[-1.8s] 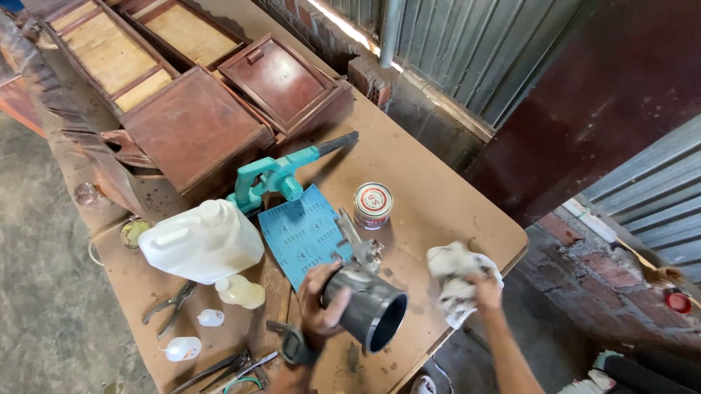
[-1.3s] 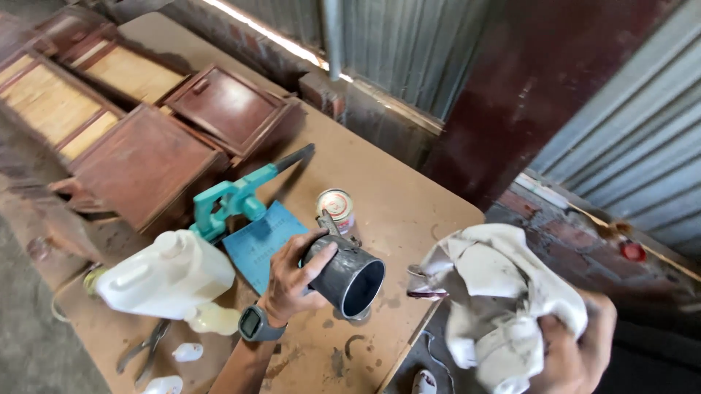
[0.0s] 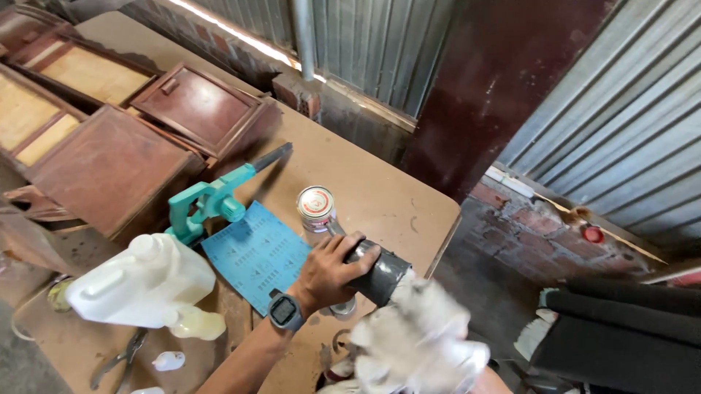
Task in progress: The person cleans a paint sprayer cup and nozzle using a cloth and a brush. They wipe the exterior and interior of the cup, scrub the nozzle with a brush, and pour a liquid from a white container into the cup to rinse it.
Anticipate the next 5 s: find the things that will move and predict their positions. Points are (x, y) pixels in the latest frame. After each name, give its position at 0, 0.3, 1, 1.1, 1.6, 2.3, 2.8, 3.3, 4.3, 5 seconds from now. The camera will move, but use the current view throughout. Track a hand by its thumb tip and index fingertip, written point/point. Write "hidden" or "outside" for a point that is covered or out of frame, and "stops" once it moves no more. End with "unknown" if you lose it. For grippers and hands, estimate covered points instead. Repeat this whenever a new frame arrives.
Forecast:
metal paint spray gun with cup: (372, 271) (368, 277) (347, 265) (347, 264) (354, 288) (346, 288) (339, 276) (353, 283) (360, 288) (346, 293)
stained white cloth: (416, 339) (429, 253) (368, 285) (359, 323) (406, 253) (381, 292) (419, 259) (399, 274) (388, 305) (385, 318)
left hand: (359, 271)/(379, 251) (356, 288)/(375, 249) (335, 281)/(343, 239) (338, 282)/(342, 238) (365, 310)/(370, 264) (360, 324)/(352, 264) (348, 295)/(324, 251) (361, 299)/(351, 255) (359, 305)/(356, 262) (360, 314)/(347, 270)
right hand: (365, 364)/(344, 334) (407, 304)/(388, 300) (377, 293)/(370, 290) (356, 314)/(367, 298) (385, 276)/(386, 284) (391, 300)/(370, 285) (420, 264)/(418, 233) (405, 294)/(380, 284) (386, 284)/(388, 299) (368, 299)/(395, 301)

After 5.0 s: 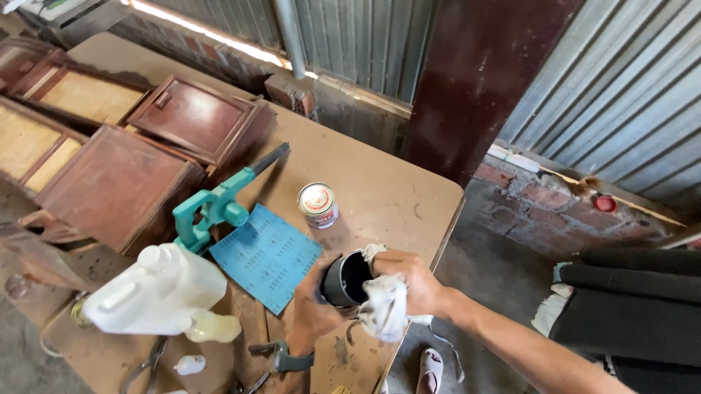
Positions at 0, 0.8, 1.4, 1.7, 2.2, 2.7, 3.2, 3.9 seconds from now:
metal paint spray gun with cup: (345, 282) (337, 310) outside outside outside outside outside outside
stained white cloth: (383, 303) (381, 295) (403, 353) outside outside (264, 315) (272, 308) (272, 308)
left hand: (361, 302)/(344, 259) (342, 324)/(313, 291) outside/(314, 388) outside outside outside outside outside
right hand: (367, 286)/(395, 286) (363, 300)/(351, 280) (399, 350)/(377, 328) outside outside (285, 327)/(301, 296) outside/(301, 380) outside

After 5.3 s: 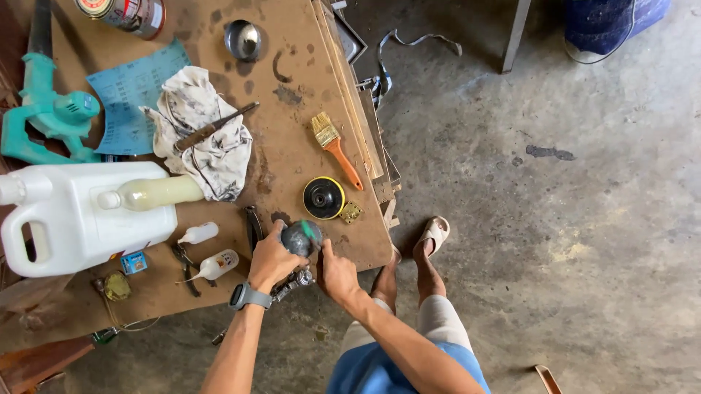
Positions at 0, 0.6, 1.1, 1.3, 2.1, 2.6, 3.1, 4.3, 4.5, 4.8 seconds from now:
metal paint spray gun with cup: (299, 245) (294, 242) (294, 244) (293, 251) (294, 259) (302, 261) (296, 263) stops
green-handled scissors: (319, 252) (314, 240) (309, 250) (310, 245) (316, 256) (319, 256) (317, 266) (318, 262) (320, 261) (316, 270)
left hand: (306, 260)/(288, 229) (303, 261)/(286, 225) (300, 263)/(286, 230) (297, 266)/(287, 228) (295, 278)/(298, 229) (295, 285)/(306, 236) (287, 280)/(310, 239) (280, 280)/(305, 237) (283, 280)/(305, 236) (291, 284)/(296, 241)
right hand: (327, 266)/(326, 240) (319, 259)/(323, 232) (315, 269)/(321, 243) (312, 256)/(323, 234) (307, 268)/(322, 248) (310, 266)/(331, 250) (309, 274)/(319, 268) (311, 269)/(326, 259) (310, 269)/(323, 260) (302, 274)/(314, 266)

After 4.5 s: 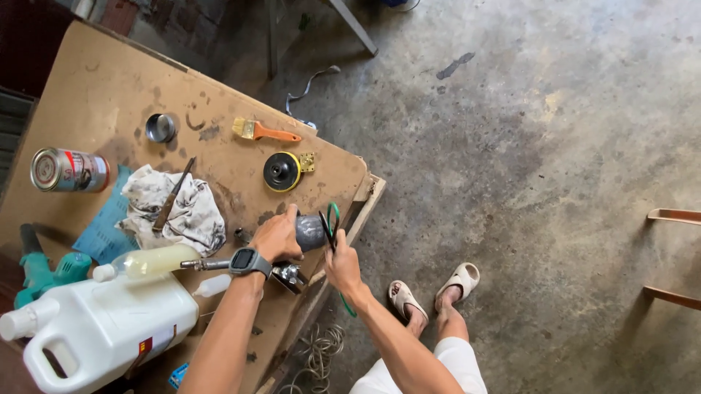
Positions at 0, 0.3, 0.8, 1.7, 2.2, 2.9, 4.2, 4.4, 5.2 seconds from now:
metal paint spray gun with cup: (307, 239) (303, 237) (300, 232) (298, 228) (299, 233) (292, 242) (164, 225) (126, 202) (104, 132)
green-handled scissors: (332, 235) (328, 236) (323, 239) (320, 228) (324, 225) (322, 226) (281, 237) (248, 213) (248, 213)
left hand: (301, 256)/(293, 209) (308, 251)/(287, 217) (310, 243)/(285, 214) (307, 239)/(283, 219) (305, 239)/(284, 217) (301, 226)/(284, 224) (192, 218)/(148, 244) (155, 200)/(90, 221) (80, 120)/(43, 132)
right hand: (329, 247)/(334, 232) (319, 248)/(325, 236) (319, 247)/(330, 234) (314, 247)/(323, 233) (325, 244)/(328, 229) (325, 230)/(324, 245) (213, 184)/(220, 223) (201, 195)/(202, 219) (127, 94)/(107, 99)

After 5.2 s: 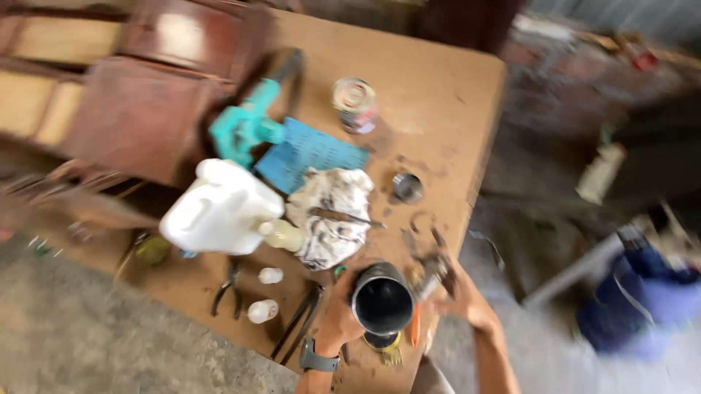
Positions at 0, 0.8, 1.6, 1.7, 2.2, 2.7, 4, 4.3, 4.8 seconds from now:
metal paint spray gun with cup: (389, 298) (404, 279) (456, 265) (447, 258) (401, 215) (406, 214) (405, 208) stops
green-handled scissors: (341, 276) (341, 276) (341, 276) (341, 276) (341, 276) (341, 276) (341, 276) (341, 276) (352, 328)
large white plastic jug: (221, 210) (234, 208) (237, 209) (238, 211) (239, 213) (238, 209) (228, 202) (231, 207) (231, 207)
left hand: (394, 303)/(381, 264) (230, 178)/(234, 161) (231, 166)/(208, 161) (230, 165)/(208, 163) (230, 160)/(210, 159) (217, 193)/(194, 182) (208, 192)/(195, 200) (199, 214)/(172, 202) (388, 251)/(369, 222)
right hand: (426, 304)/(422, 253) (427, 310)/(429, 301) (429, 309)/(430, 319) (420, 299)/(420, 307) (375, 246)/(377, 261) (371, 263)/(395, 247) (200, 170)/(226, 160) (293, 187)/(300, 183) (350, 343)/(358, 322)

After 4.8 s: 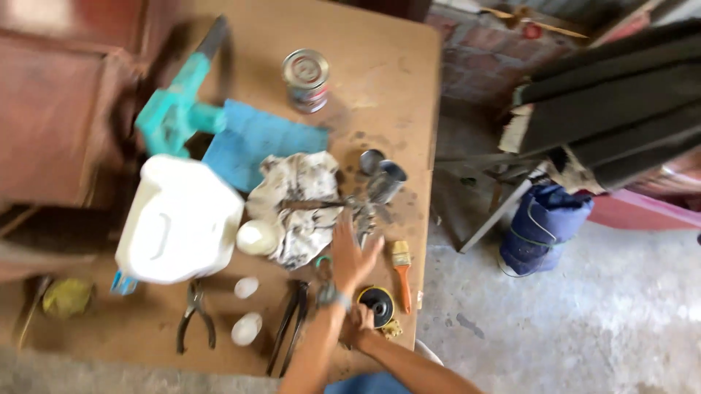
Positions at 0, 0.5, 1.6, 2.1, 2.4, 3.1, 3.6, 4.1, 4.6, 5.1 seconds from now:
metal paint spray gun with cup: (380, 188) (385, 190) (488, 286) (488, 302) (449, 276) (354, 236) (372, 253) (345, 250) (373, 244) (366, 240)
green-handled scissors: (348, 323) (392, 332) (542, 263) (547, 279) (532, 280) (461, 311) (496, 304) (451, 238) (448, 216) (428, 272)
left hand: (379, 237)/(349, 211) (399, 198)/(387, 169) (525, 231)/(470, 228) (521, 248)/(470, 247) (455, 241)/(440, 224) (376, 241)/(336, 227) (370, 222)/(341, 232) (333, 285)/(319, 272) (371, 227)/(339, 228) (376, 235)/(345, 240)
right hand: (343, 338)/(344, 314) (388, 343)/(377, 329) (504, 269)/(508, 273) (505, 279)/(525, 292) (497, 277)/(504, 282) (453, 285)/(443, 272) (468, 304)/(471, 296) (433, 238)/(437, 210) (430, 199)/(431, 197) (420, 263)/(424, 247)

